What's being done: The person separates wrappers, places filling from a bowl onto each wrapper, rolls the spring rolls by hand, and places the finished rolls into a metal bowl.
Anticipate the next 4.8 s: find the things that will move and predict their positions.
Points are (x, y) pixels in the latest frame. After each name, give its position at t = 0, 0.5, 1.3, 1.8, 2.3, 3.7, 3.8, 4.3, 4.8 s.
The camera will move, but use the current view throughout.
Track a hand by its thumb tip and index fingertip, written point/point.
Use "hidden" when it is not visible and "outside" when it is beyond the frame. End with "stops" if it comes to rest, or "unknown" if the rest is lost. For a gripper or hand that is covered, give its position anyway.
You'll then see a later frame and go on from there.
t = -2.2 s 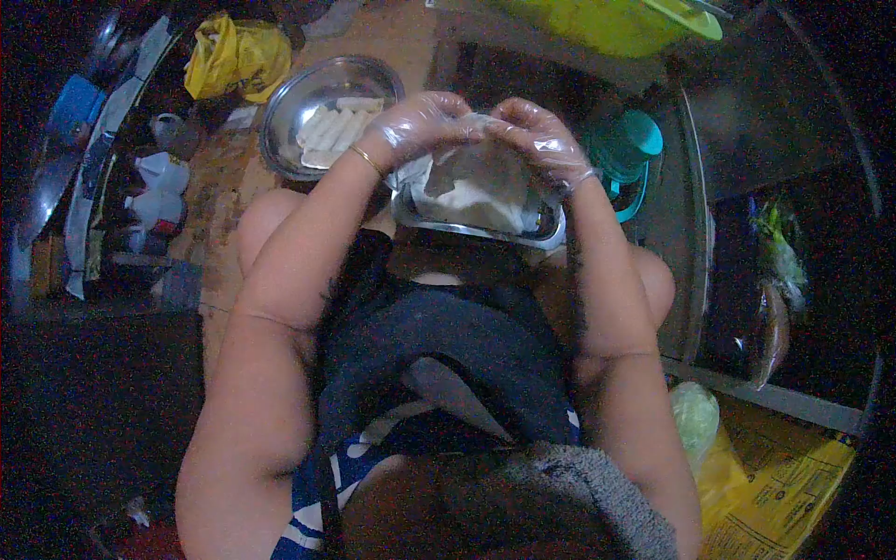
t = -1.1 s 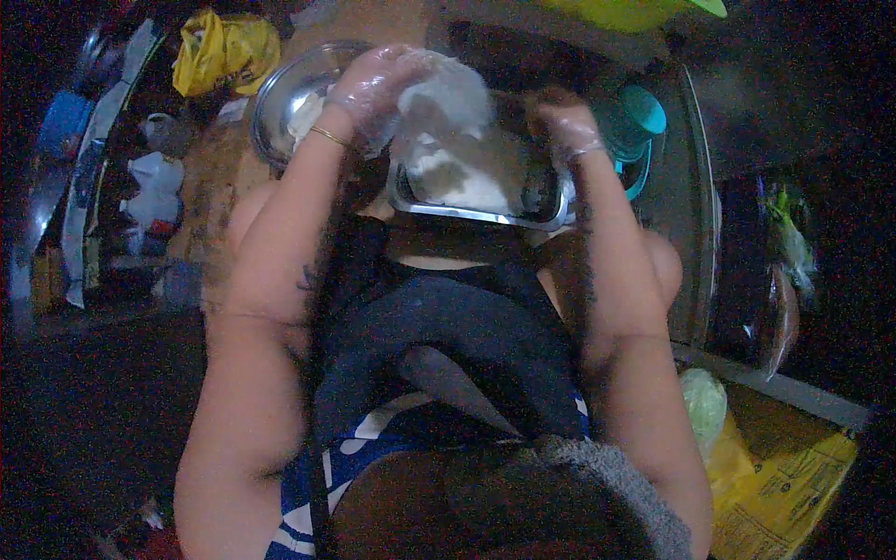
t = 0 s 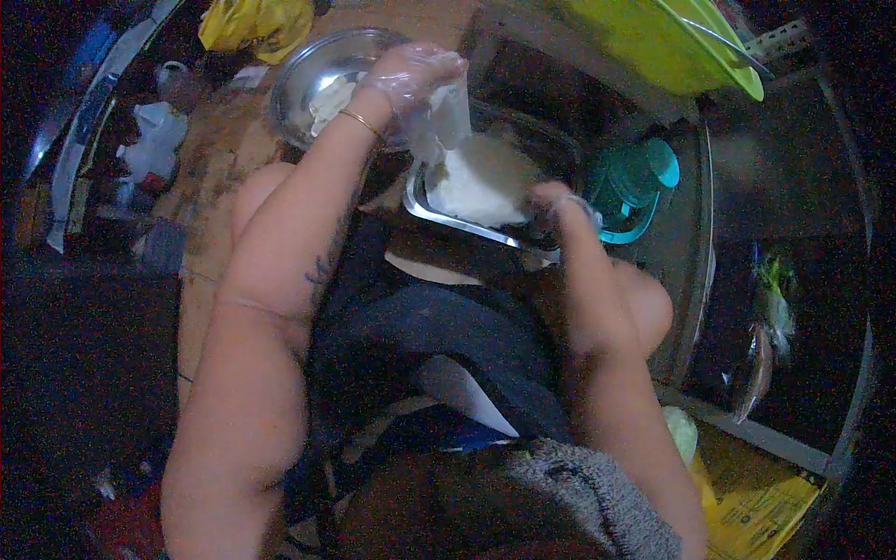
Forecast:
thin white spring roll wrapper: (444, 119) (432, 118) (445, 85) (449, 94) (499, 99) (344, 98) (347, 97) (380, 94) (377, 103)
thin white spring roll wrapper: (484, 182) (484, 182) (484, 182) (484, 182) (484, 182) (481, 176) (470, 178) (471, 167) (471, 167)
left hand: (463, 64)/(454, 70) (449, 66)/(440, 67) (460, 45)/(450, 52) (461, 50)/(452, 54) (503, 55)/(492, 58) (349, 41)/(351, 45) (357, 40)/(359, 44) (391, 41)/(388, 48) (390, 48)/(385, 51)
right hand: (529, 205)/(531, 205) (544, 193)/(549, 195) (487, 174)/(492, 172) (500, 138)/(506, 124) (518, 129)/(519, 118) (526, 154)/(535, 145) (516, 161)/(529, 157) (441, 193)/(451, 186) (444, 184)/(451, 179)

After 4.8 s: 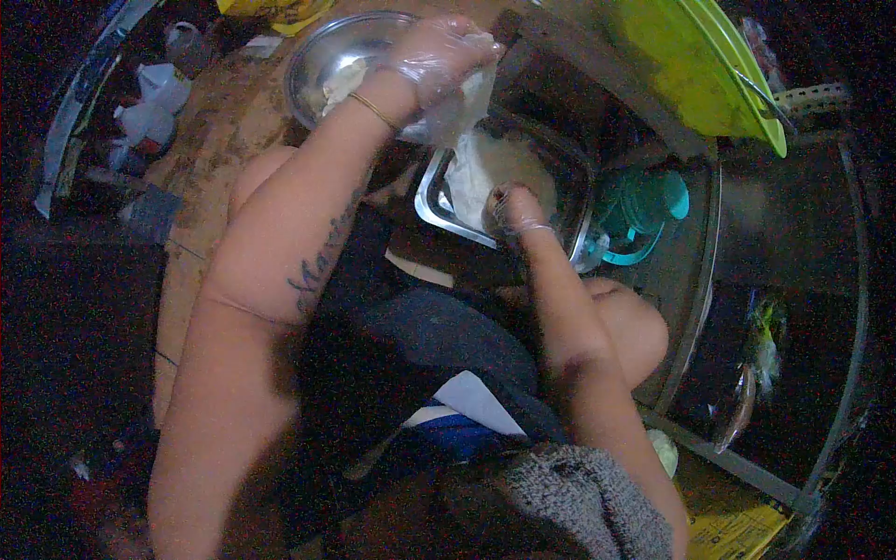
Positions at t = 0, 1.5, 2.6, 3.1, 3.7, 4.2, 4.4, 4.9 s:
thin white spring roll wrapper: (465, 109) (523, 107) (503, 101) (480, 99) (446, 95) (476, 97) (505, 98) (585, 156)
thin white spring roll wrapper: (498, 182) (498, 182) (532, 179) (509, 190) (617, 153) (527, 163) (558, 224) (558, 224)
left hand: (499, 50)/(484, 50) (557, 65)/(538, 67) (537, 57)/(516, 59) (514, 46)/(496, 51) (480, 31)/(463, 36) (507, 38)/(486, 42) (542, 47)/(520, 40) (608, 102)/(589, 101)
right hand: (489, 200)/(495, 194) (500, 179)/(507, 179) (570, 179)/(568, 169) (569, 181)/(563, 182) (655, 144)/(657, 126) (576, 157)/(571, 137) (579, 166)/(578, 154) (567, 170)/(556, 162)

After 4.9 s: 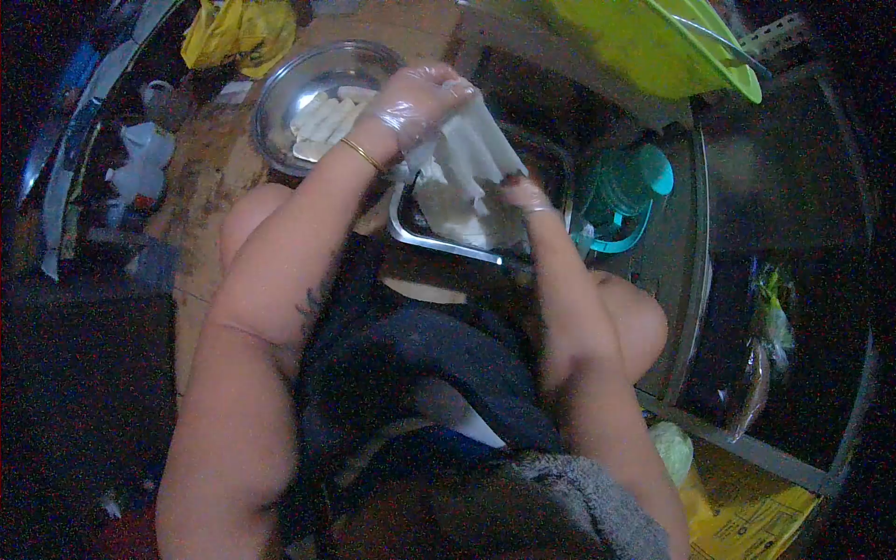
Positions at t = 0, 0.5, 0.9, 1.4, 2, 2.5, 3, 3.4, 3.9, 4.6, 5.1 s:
thin white spring roll wrapper: (465, 157) (422, 134) (412, 130) (453, 188) (467, 190) (464, 158) (467, 129) (494, 120) (497, 152) (463, 188) (463, 195)
left hand: (472, 91)/(461, 96) (410, 71)/(396, 77) (370, 83)/(364, 90) (401, 148)/(407, 158) (438, 157)/(446, 134) (457, 110)/(453, 86) (433, 81)/(426, 74) (438, 93)/(441, 88) (468, 139)/(444, 147) (430, 89)/(430, 116) (373, 62)/(379, 74)
right hand: (484, 172)/(477, 166) (457, 192)/(458, 185) (444, 181)/(445, 174) (418, 159)/(418, 136) (474, 177)/(473, 131) (497, 160)/(490, 143) (521, 123)/(482, 118) (561, 116)/(549, 108) (570, 148)/(557, 142) (452, 202)/(470, 191) (593, 62)/(584, 56)

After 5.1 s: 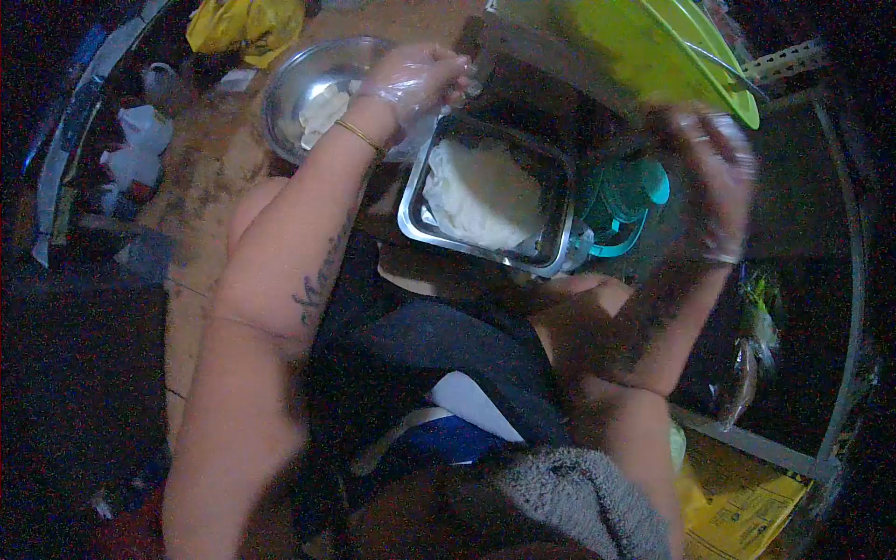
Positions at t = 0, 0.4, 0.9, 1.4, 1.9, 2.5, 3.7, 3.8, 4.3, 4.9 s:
portion of orange shredded filling: hidden hidden hidden hidden (677, 36) (690, 23) (771, 43) (766, 49) (484, 164) (485, 200)
left hand: (466, 64)/(466, 76) (464, 28)/(463, 48) (482, 20)/(473, 29) (436, 41)/(434, 53) (431, 48)/(427, 59) (436, 86)/(427, 100) (443, 99)/(432, 112) (450, 97)/(438, 109) (450, 100)/(444, 105) (504, 174)/(502, 168)
right hand: (679, 113)/(666, 103) outside (621, 10)/(619, 11) (600, 17)/(598, 19) (618, 10)/(611, 15) outside (729, 39)/(697, 11) (721, 51)/(685, 18) (468, 168)/(467, 156) (503, 201)/(506, 182)

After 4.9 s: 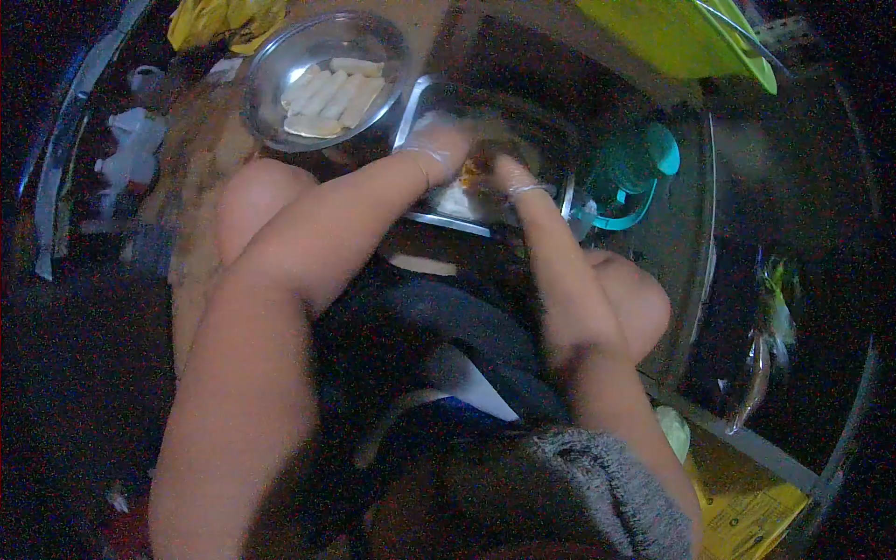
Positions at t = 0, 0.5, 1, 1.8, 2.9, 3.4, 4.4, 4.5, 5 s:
portion of orange shredded filling: hidden hidden hidden outside (460, 62) (430, 161) (495, 163) (498, 162) (505, 162)
left hand: (465, 148)/(464, 141) (462, 139)/(460, 138) (337, 111)/(350, 97) (333, 128)/(349, 111) (366, 132)/(372, 112) (395, 145)/(397, 135) (470, 183)/(468, 183) (474, 191)/(474, 190) (496, 167)/(493, 159)
right hand: (473, 178)/(478, 156) (537, 120)/(537, 107) outside outside outside/(460, 6) (418, 166)/(416, 161) (518, 135)/(526, 124) (537, 124)/(545, 117) (508, 180)/(506, 151)

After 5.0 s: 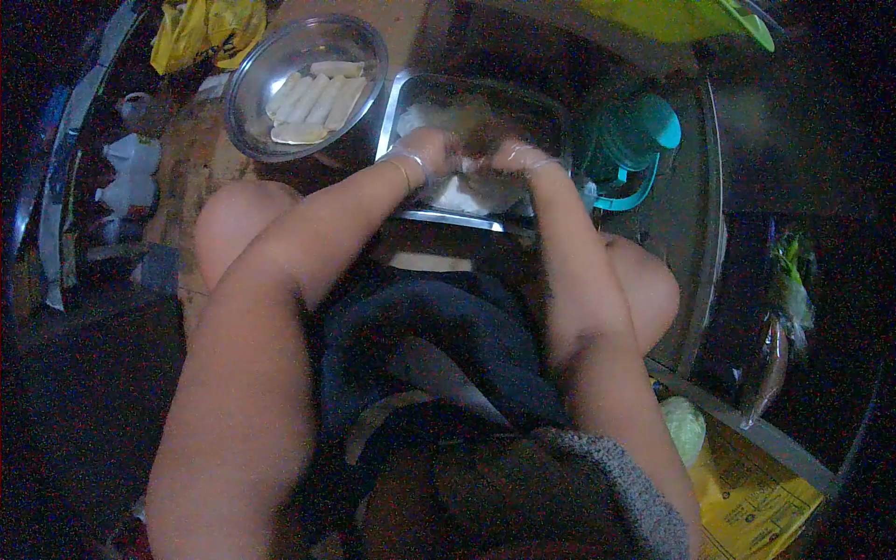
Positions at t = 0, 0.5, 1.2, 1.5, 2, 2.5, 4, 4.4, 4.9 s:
left hand: (458, 162)/(456, 153) (463, 156)/(454, 148) (444, 142)/(446, 131) (445, 182)/(452, 177) (467, 161)/(459, 142) (459, 155)/(447, 147) (470, 169)/(470, 163) (460, 164)/(465, 154) (481, 164)/(487, 152)
right hand: (474, 173)/(473, 142) (493, 148)/(492, 124) (503, 143)/(511, 123) (519, 155)/(528, 140) (528, 160)/(535, 149) (475, 171)/(482, 154) (494, 183)/(493, 164) (495, 159)/(495, 142) (496, 173)/(499, 165)

